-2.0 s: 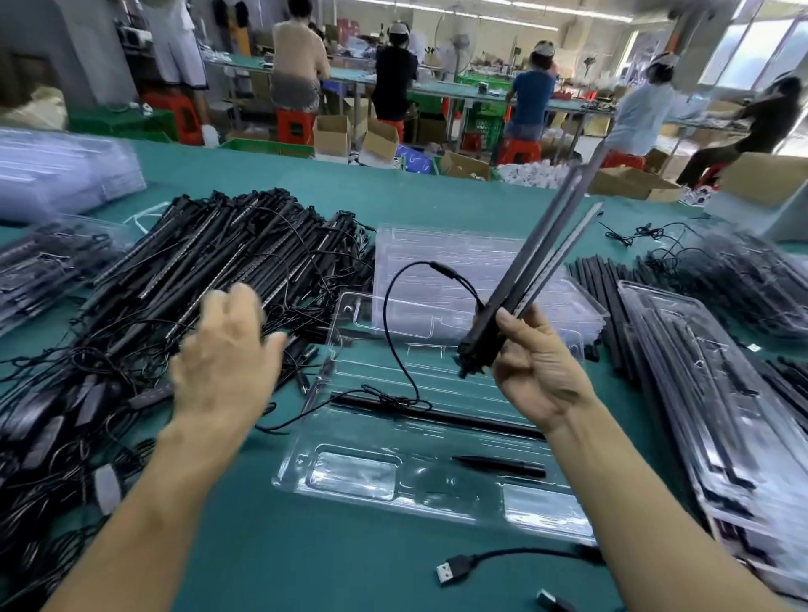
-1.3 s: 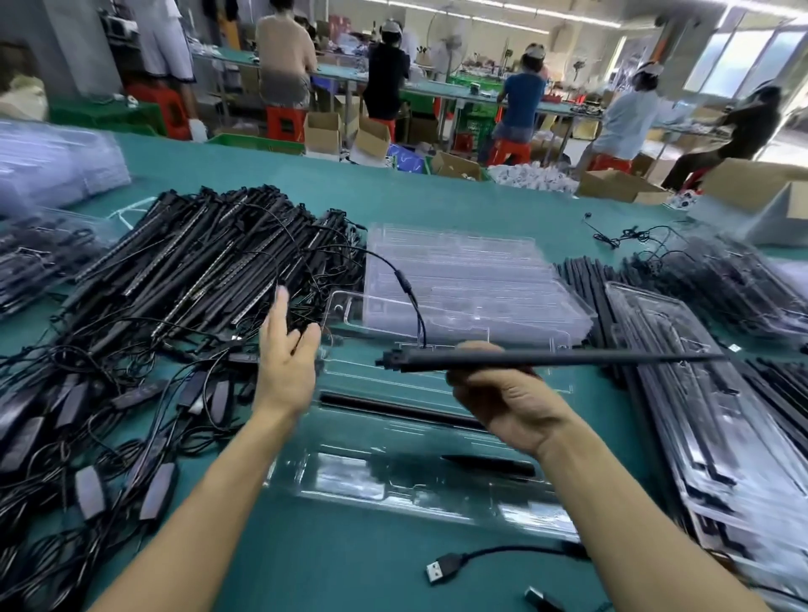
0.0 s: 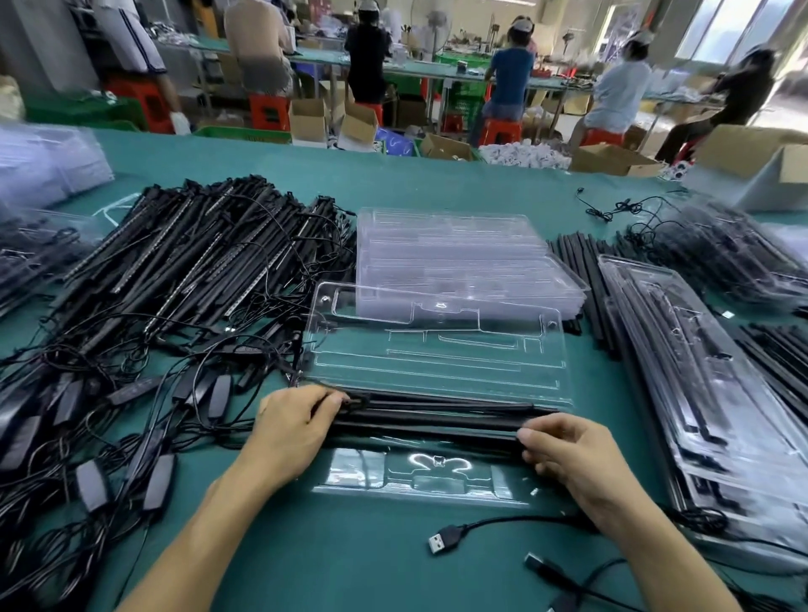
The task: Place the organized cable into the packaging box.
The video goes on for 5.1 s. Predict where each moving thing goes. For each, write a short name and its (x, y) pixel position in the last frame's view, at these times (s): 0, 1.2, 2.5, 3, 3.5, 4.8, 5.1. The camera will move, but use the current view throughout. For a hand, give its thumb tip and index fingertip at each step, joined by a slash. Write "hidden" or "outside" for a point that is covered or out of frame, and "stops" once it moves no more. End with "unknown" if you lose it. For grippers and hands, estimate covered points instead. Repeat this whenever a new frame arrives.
black LED light bars with cable and controller: (429, 418) (408, 425) (433, 423) (434, 423) (428, 422) (422, 424) (383, 418)
left hand: (337, 392)/(348, 400) (300, 397)/(308, 379) (348, 422)/(351, 402) (362, 413)/(370, 402) (361, 420)/(370, 402) (347, 416)/(348, 396) (347, 419)/(341, 399)
right hand: (516, 439)/(521, 435) (507, 467)/(493, 460) (551, 429)/(537, 425) (506, 411)/(491, 405) (511, 411)/(488, 410) (502, 466)/(470, 446) (384, 434)/(375, 396)

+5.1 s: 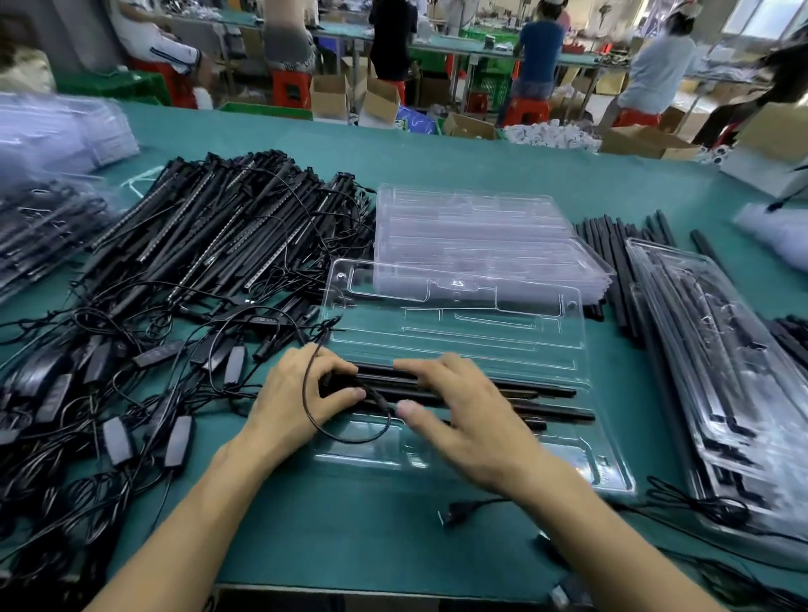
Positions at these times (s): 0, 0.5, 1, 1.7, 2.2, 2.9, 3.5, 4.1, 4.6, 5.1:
black LED light bars with cable and controller: (398, 394) (471, 407) (428, 392) (432, 396) (452, 403) (447, 399) (447, 403) (446, 402) (444, 402) (435, 398)
left hand: (362, 393)/(357, 373) (341, 404)/(336, 375) (334, 366)/(315, 330) (329, 350)/(304, 350) (418, 386)/(396, 379) (462, 459)/(451, 435) (422, 451)/(419, 440) (433, 448)/(412, 428) (448, 445)/(407, 424) (423, 439)/(388, 435)
right hand: (399, 408)/(391, 371) (331, 346)/(349, 379) (534, 427)/(508, 433) (521, 446)/(514, 432) (537, 439)/(572, 338) (621, 401)/(597, 366) (494, 461)/(479, 450) (500, 464)/(468, 454) (499, 465)/(465, 462) (514, 456)/(502, 463)

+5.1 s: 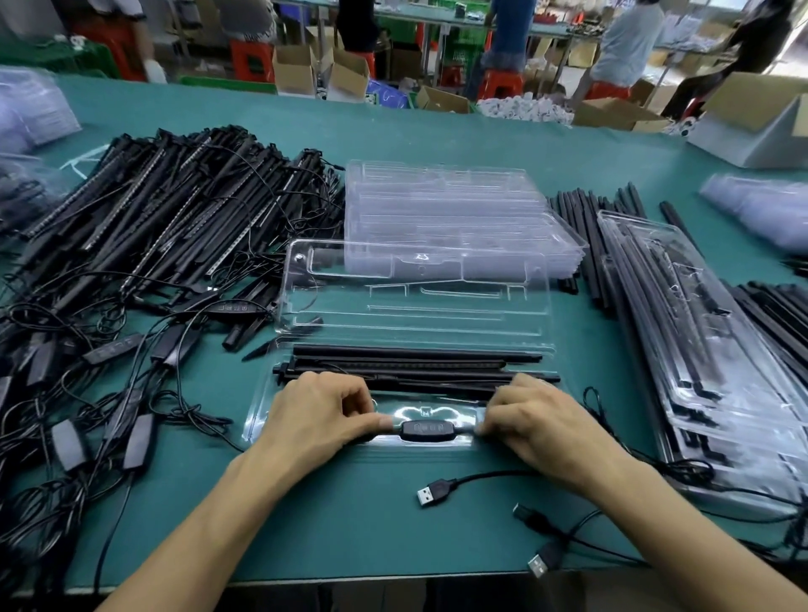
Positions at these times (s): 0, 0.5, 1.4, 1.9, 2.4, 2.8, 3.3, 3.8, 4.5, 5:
black LED light bars with cable and controller: (410, 379) (394, 366) (392, 363) (391, 362) (395, 362) (392, 364) (392, 364) (429, 366) (425, 365) (418, 365)
left hand: (399, 420)/(364, 418) (370, 395)/(354, 392) (491, 410)/(467, 393) (524, 403)/(491, 406) (526, 395)/(505, 394) (523, 408)/(500, 367) (522, 408)/(512, 373) (425, 371)/(435, 359) (413, 372)/(416, 369) (399, 380)/(406, 366)
right hand: (492, 432)/(479, 439) (551, 390)/(555, 353) (518, 384)/(542, 367) (542, 368)/(556, 388) (544, 364)/(547, 361) (527, 403)/(521, 396) (544, 372)/(535, 377) (512, 383)/(519, 372) (491, 351)/(499, 383) (509, 363)/(508, 365)

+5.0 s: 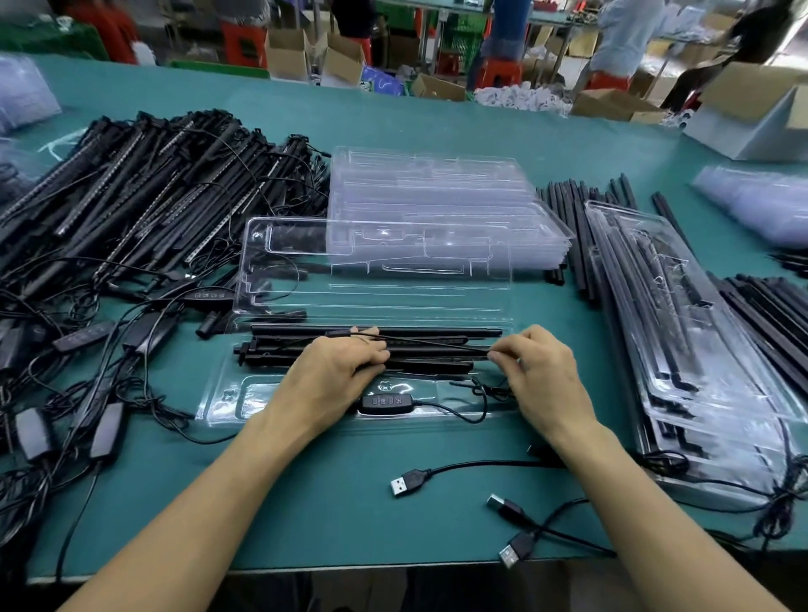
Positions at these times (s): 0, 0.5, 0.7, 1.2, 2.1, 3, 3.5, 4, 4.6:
black LED light bars with cable and controller: (398, 355) (390, 356) (385, 354) (384, 356) (362, 351) stops
left hand: (378, 369)/(385, 355) (368, 345)/(361, 334) (362, 345)/(364, 343) (343, 346)/(368, 349) (485, 370)/(477, 364) (475, 387)/(470, 383) (475, 391)/(476, 365) (470, 365)/(450, 375) (472, 370)/(462, 360)
right hand: (489, 353)/(489, 355) (488, 361)/(491, 367) (497, 350)/(499, 373) (490, 400)/(468, 388) (493, 390)/(469, 388) (493, 355)/(485, 328) (494, 365)/(470, 356) (489, 354)/(472, 351) (483, 381)/(473, 370)

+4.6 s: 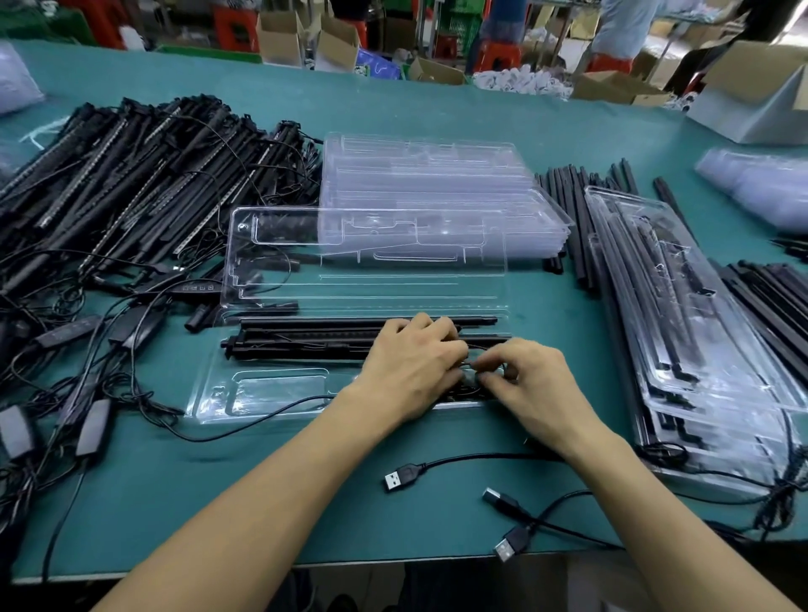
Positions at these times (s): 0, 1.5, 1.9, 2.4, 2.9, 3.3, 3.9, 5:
left hand: (469, 362)/(459, 352) (303, 357)/(312, 348) (307, 359)/(311, 356) (313, 357)/(312, 353) (311, 346)/(308, 324) (316, 345)/(319, 320) (264, 328)/(268, 301) (202, 351)/(182, 391)
right hand: (480, 373)/(469, 362) (462, 366)/(448, 347) (460, 368)/(449, 362) (462, 380)/(439, 338) (463, 354)/(456, 338) (465, 353)/(465, 346) stops

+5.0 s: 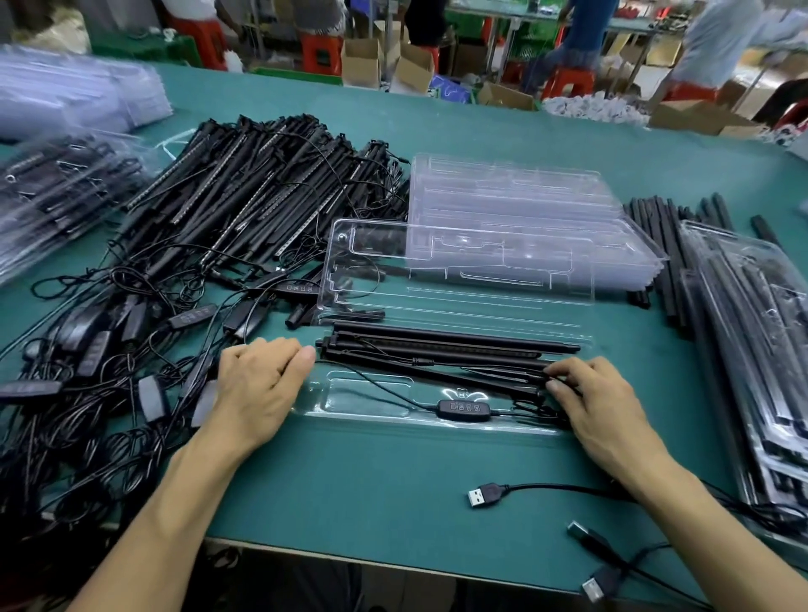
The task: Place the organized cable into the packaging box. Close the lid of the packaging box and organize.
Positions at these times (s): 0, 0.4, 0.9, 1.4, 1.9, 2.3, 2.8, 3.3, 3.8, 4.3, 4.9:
black LED light bars with cable and controller: (442, 366) (445, 365) (455, 361) (466, 356) (469, 364) (486, 360) stops
clear plastic clamshell box: (448, 328) (448, 328) (452, 331) (460, 328) (462, 373) (457, 379) (446, 378) stops
left hand: (310, 347)/(288, 382) (284, 372)/(289, 369) (329, 271)/(316, 265) (318, 231)/(328, 250) (362, 429)/(337, 376) (359, 407)/(359, 376) (484, 443)/(468, 395) (505, 419)/(475, 401) (516, 415)/(484, 393) (511, 408)/(480, 391) (511, 406)/(480, 393)
right hand: (552, 381)/(545, 375) (561, 382)/(552, 375) (559, 381)/(550, 372) (558, 380)/(551, 372) (569, 395)/(564, 386) (616, 432)/(630, 413) (564, 437)/(576, 406) (568, 422)/(571, 399) (575, 411)/(568, 404) (568, 418)/(559, 396) (555, 415)/(545, 347)

